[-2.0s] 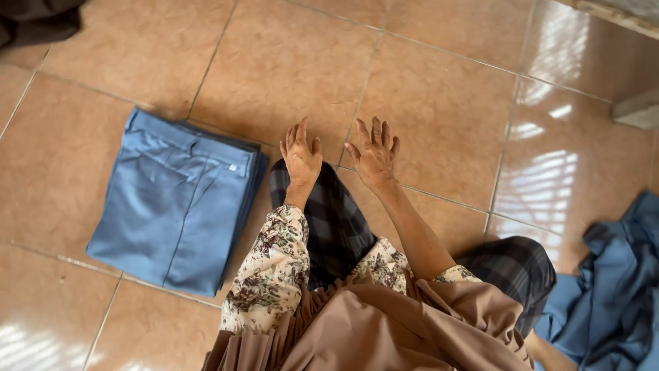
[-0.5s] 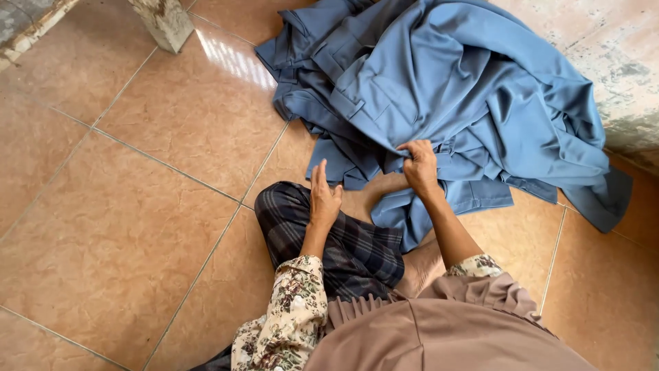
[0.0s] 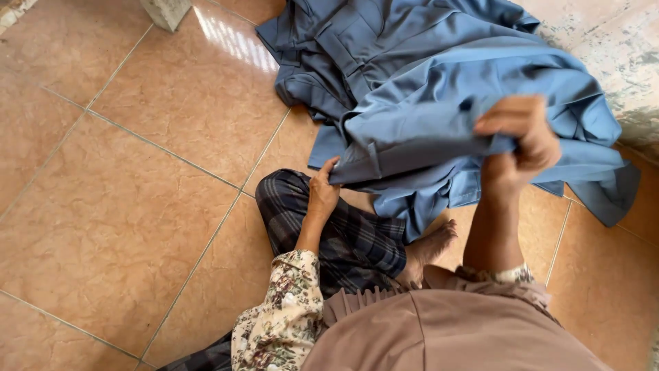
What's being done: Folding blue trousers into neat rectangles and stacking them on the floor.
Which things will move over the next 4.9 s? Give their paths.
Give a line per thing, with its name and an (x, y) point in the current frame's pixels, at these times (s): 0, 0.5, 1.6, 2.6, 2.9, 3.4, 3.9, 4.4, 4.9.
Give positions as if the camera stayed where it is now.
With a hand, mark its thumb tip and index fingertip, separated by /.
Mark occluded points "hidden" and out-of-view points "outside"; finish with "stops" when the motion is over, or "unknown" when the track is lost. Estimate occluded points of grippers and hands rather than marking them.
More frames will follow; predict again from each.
blue trousers: (468, 108) (423, 131) (362, 192) (227, 161) (205, 189) (164, 215) (154, 221) (28, 263) (54, 246)
left hand: (337, 180)/(338, 159) (296, 189)/(296, 187) (260, 171)/(242, 175) (84, 190)/(57, 200) (29, 225)/(3, 244) (14, 275)/outside outside outside outside

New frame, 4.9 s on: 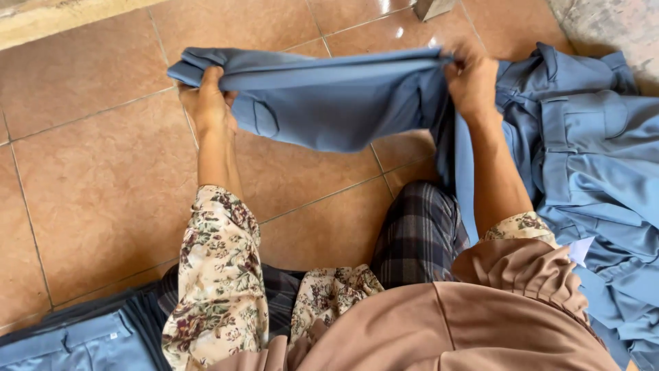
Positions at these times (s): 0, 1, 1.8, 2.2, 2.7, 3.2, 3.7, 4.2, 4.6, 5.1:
blue trousers: (391, 93) (298, 155) (233, 167) (221, 161) (219, 170) (220, 171) (224, 178) (175, 192) (197, 187) (210, 184)
left hand: (212, 69)/(194, 65) (261, 186)/(283, 194) (165, 210)/(179, 214) (149, 216)/(162, 204) (142, 221)/(158, 213) (148, 220)/(165, 223) (149, 222)/(164, 219) (97, 252)/(111, 257) (174, 222)/(155, 220) (234, 198)/(244, 205)
right hand: (447, 65)/(447, 54) (285, 195)/(279, 194) (383, 146)/(380, 150) (388, 97)/(380, 91) (404, 159)/(418, 144) (418, 110)/(426, 102) (408, 156)/(416, 132) (359, 159)/(352, 136) (408, 142)/(408, 123) (412, 148)/(408, 134)

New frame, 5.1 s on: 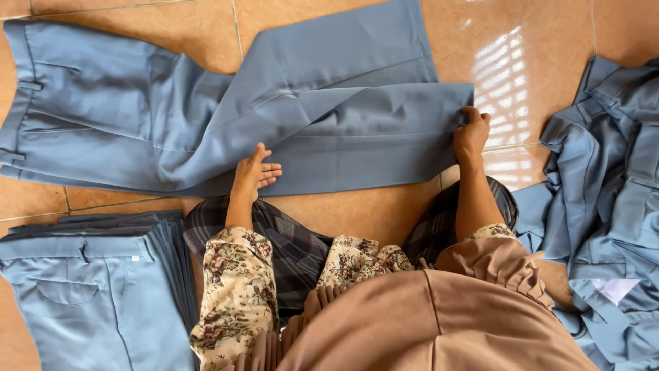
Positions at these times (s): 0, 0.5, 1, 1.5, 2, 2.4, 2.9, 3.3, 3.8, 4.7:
blue trousers: (237, 124) (232, 112) (214, 117) (230, 116) (234, 118) (241, 125) (246, 124) (248, 119) (259, 125) (283, 119)
left hand: (261, 144)/(269, 153) (239, 132)/(244, 139) (228, 139)/(240, 130) (245, 144)/(246, 147) (247, 157)/(247, 158) (258, 161)/(249, 167) (264, 171)/(247, 177) (301, 176)/(301, 169) (305, 181)/(303, 180) (337, 159)/(332, 138)
right hand: (463, 127)/(463, 110) (336, 99)/(333, 106) (374, 32)/(382, 31) (436, 141)/(433, 145) (468, 124)/(487, 121) (454, 129)/(467, 107) (459, 134)/(459, 110) (448, 132)/(461, 112) (449, 135)/(462, 115) (476, 105)/(479, 97)

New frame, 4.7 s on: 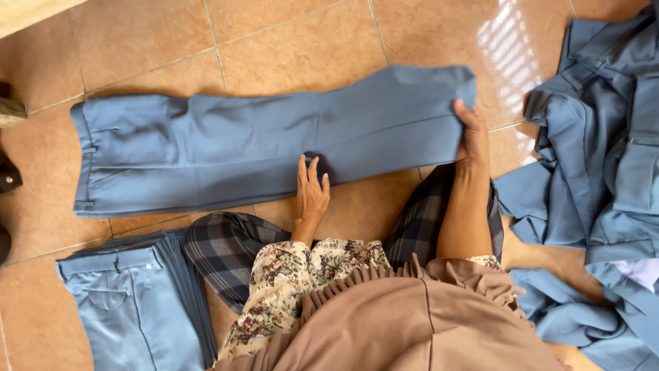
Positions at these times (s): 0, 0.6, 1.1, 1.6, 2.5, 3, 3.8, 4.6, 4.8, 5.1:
blue trousers: (268, 146) (282, 136) (274, 143) (265, 156) (252, 156) (274, 152) (317, 135) (308, 133) (308, 132) (273, 154)
left hand: (327, 175)/(318, 156) (333, 177)/(330, 175) (338, 192)/(337, 179) (367, 178)/(372, 163) (265, 194)/(245, 186) (300, 187)/(283, 170) (239, 168)/(260, 176) (272, 182)/(246, 179) (272, 181)/(263, 178) (242, 194)/(223, 181)
right hand: (452, 101)/(457, 92) (477, 103)/(489, 95) (484, 103)/(480, 101) (388, 108)/(397, 70) (383, 146)/(394, 139) (398, 130)/(408, 135) (278, 156)/(280, 143) (332, 198)/(341, 159) (344, 201)/(343, 159) (342, 193)/(329, 167)

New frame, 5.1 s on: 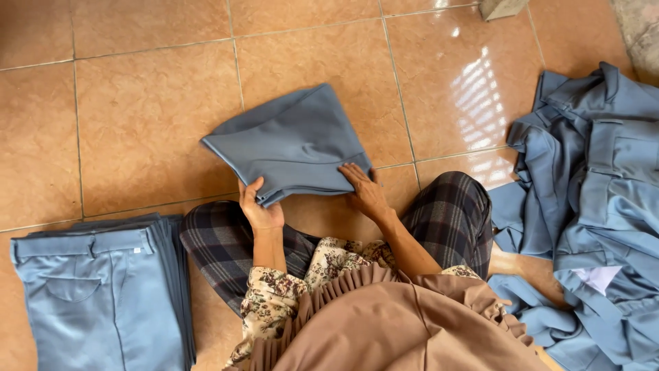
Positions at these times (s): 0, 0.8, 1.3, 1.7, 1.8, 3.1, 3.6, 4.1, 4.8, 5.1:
blue trousers: (293, 146) (336, 127) (334, 122) (329, 123) (331, 121) (329, 157) (332, 190) (71, 315) (106, 331) (104, 335)
left hand: (261, 179)/(241, 165) (273, 158)/(262, 151) (267, 166)/(260, 156) (266, 158)/(266, 143) (265, 161)/(268, 149) (318, 199)/(308, 205) (289, 221)/(285, 211) outside outside outside
right hand: (350, 195)/(341, 169) (387, 168)/(393, 159) (386, 166)/(390, 164) (377, 172)/(382, 175) (378, 169)/(384, 174) (391, 162)/(401, 165) (398, 138)/(402, 138) (107, 208)/(107, 183) (134, 276)/(143, 248) (135, 278)/(137, 251)

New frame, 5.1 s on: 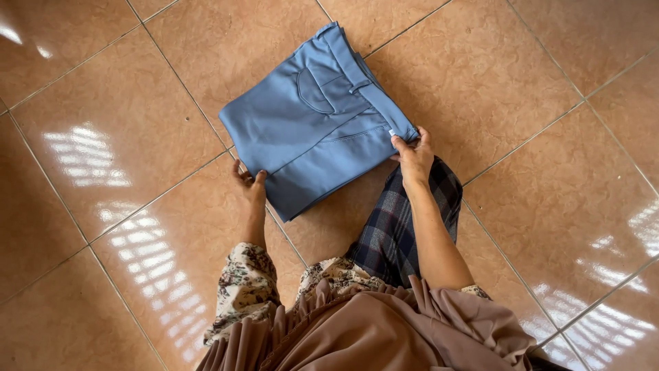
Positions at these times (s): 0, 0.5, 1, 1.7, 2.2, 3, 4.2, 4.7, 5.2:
blue trousers: (314, 124) (342, 105) (342, 105) (342, 105) (342, 105) (342, 105) (342, 105) (342, 105) hidden
left hand: (262, 170)/(237, 159) (325, 138)/(312, 115) (510, 174)/(521, 155) outside outside outside outside outside outside
right hand: (393, 137)/(415, 126) (392, 144)/(402, 117) (523, 200)/(556, 190) outside outside outside outside outside outside

